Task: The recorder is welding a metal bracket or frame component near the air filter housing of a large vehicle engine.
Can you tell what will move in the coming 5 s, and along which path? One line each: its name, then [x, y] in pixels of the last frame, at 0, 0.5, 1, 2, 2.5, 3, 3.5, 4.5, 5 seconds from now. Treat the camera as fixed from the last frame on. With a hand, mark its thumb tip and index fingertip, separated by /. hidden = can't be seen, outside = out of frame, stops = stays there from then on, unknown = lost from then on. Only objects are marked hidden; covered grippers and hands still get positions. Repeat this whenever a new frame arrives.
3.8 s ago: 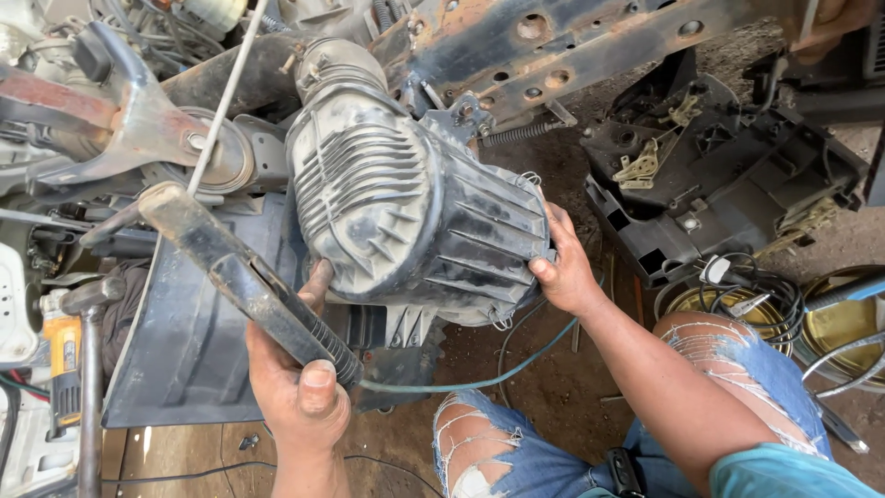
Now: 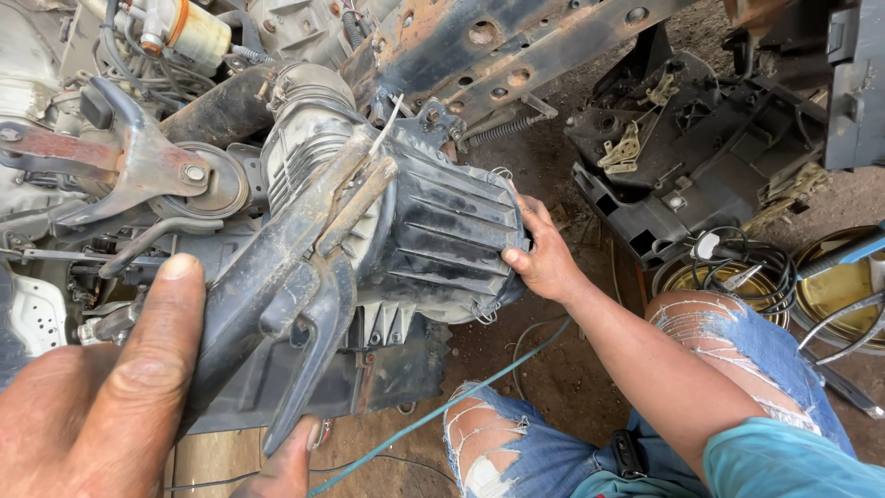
black welding electrode holder with rod: hidden hidden hidden [331, 249] [345, 266] [370, 209] [353, 233] [389, 216] [377, 220]

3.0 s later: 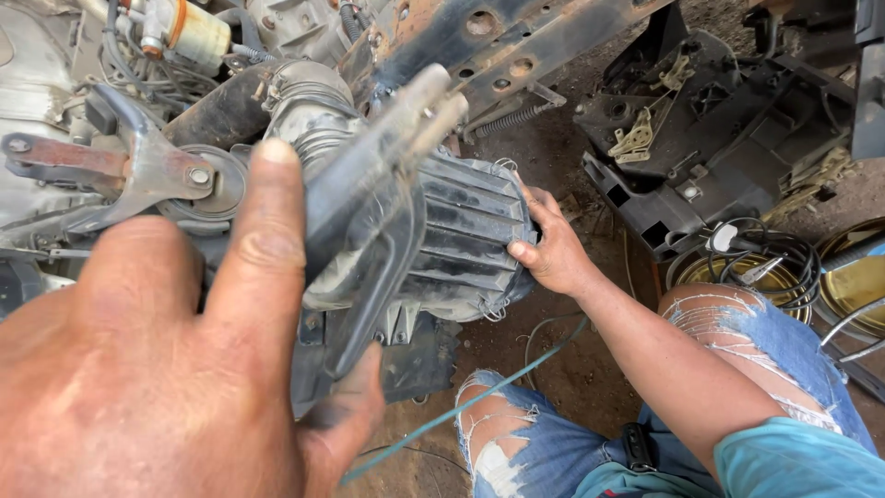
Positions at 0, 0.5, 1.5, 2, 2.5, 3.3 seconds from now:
black welding electrode holder with rod: [353, 208] [336, 232] [368, 213] [351, 219] stops
left hand: [327, 391]/[259, 197] [314, 385]/[235, 188] [342, 364]/[277, 170] [330, 390]/[268, 198] [321, 383]/[262, 175] [304, 383]/[238, 197]

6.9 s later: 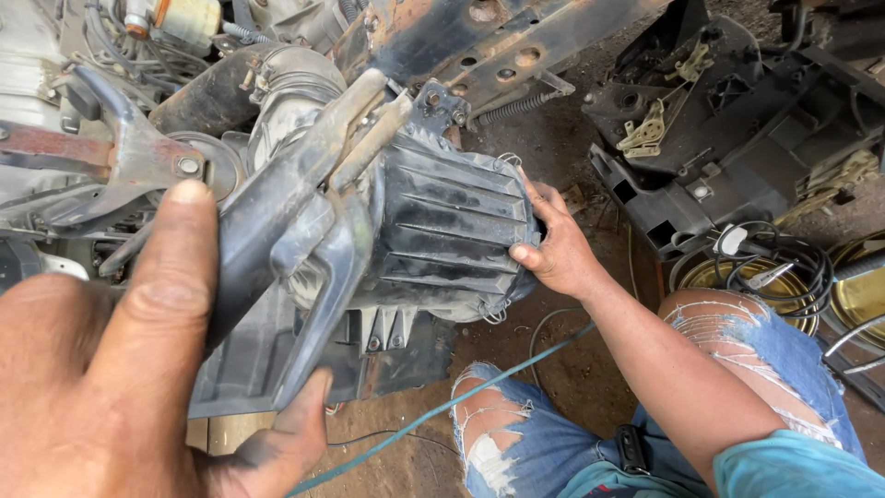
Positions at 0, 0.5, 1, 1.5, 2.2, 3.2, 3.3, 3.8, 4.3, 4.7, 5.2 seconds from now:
black welding electrode holder with rod: [293, 214] [322, 209] [357, 217] [347, 220] [339, 192] [268, 214] [269, 209] [264, 207] [274, 196] [264, 188] [261, 190]
left hand: [266, 389]/[170, 225] [298, 371]/[213, 176] [317, 403]/[236, 212] [328, 372]/[261, 196] [316, 378]/[237, 195] [278, 366]/[166, 196] [278, 360]/[164, 190] [282, 355]/[160, 191] [282, 352]/[164, 182] [279, 340]/[168, 173] [279, 338]/[166, 174]
right hand: [513, 254]/[519, 179] [511, 249]/[518, 174] [511, 250]/[520, 174] [512, 250]/[518, 178] [517, 247]/[523, 171] [524, 241]/[531, 167] stops

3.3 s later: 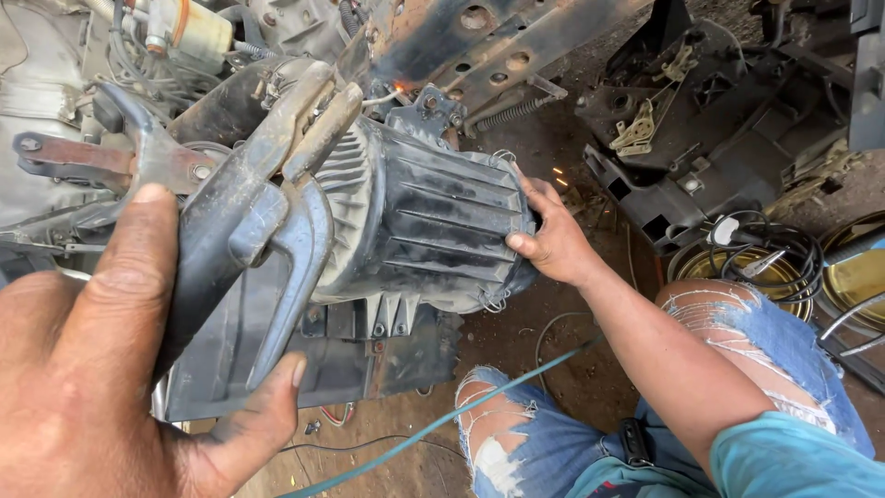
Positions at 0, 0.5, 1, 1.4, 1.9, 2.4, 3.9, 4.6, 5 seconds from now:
black welding electrode holder with rod: [249, 214] [244, 213] [251, 202] [243, 195] [241, 197] [234, 201] [223, 219] [237, 212] [212, 295]
left hand: [261, 361]/[146, 198] [266, 356]/[143, 200] [264, 352]/[144, 189] [262, 342]/[150, 183] [263, 340]/[149, 184] [266, 337]/[140, 187] [269, 353]/[143, 200] [265, 345]/[147, 202] unknown

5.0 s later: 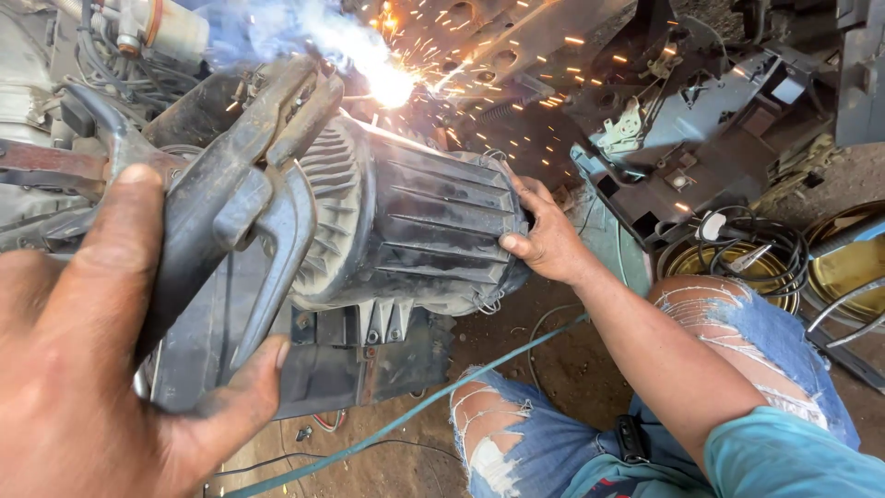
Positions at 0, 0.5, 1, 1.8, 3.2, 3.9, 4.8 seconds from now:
black welding electrode holder with rod: [201, 293] [169, 367] [145, 421] [244, 365] [338, 350] [342, 326] [343, 318]
dusty ribbed air filter housing: [387, 214] [385, 211] [383, 208] [388, 207] [422, 213] [428, 215] [430, 209]
right hand: [502, 247]/[506, 174] [500, 242]/[504, 168] [499, 240]/[506, 163] [503, 244]/[507, 164] [560, 229]/[550, 190] [554, 219]/[551, 175] [549, 223]/[552, 181]

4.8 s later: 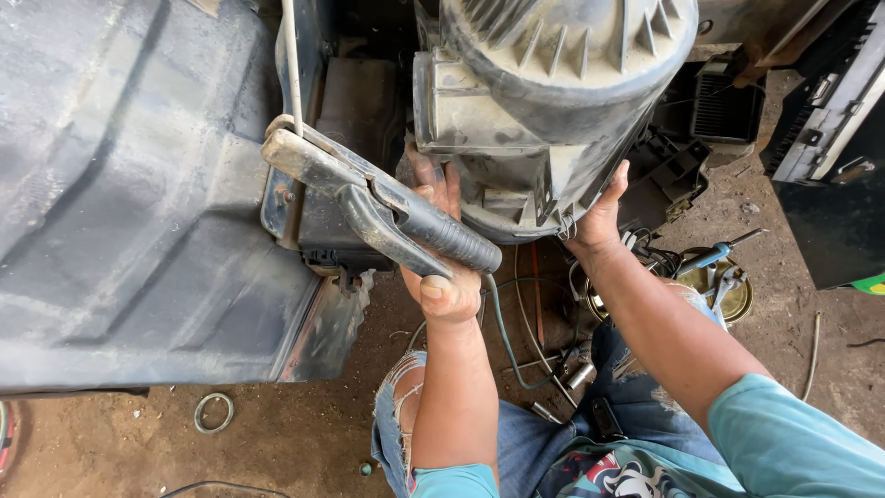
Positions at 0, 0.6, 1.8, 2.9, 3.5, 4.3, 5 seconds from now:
black welding electrode holder with rod: [380, 205] [378, 207] [360, 259] [306, 292] [317, 278] [246, 311] hidden
dusty ribbed air filter housing: [546, 97] [538, 93] [500, 94] [491, 127] [473, 165] [471, 79] hidden
left hand: [432, 296]/[426, 193] [430, 293]/[416, 183] [435, 333]/[387, 220] [383, 370]/[293, 269] [385, 383]/[338, 269] [365, 369]/[294, 272] unknown
right hand: [631, 164]/[573, 138] [627, 179]/[563, 148] [519, 223]/[523, 187] [527, 250]/[542, 187] [518, 246]/[530, 206] [497, 243]/[507, 220] [780, 220]/[759, 208]

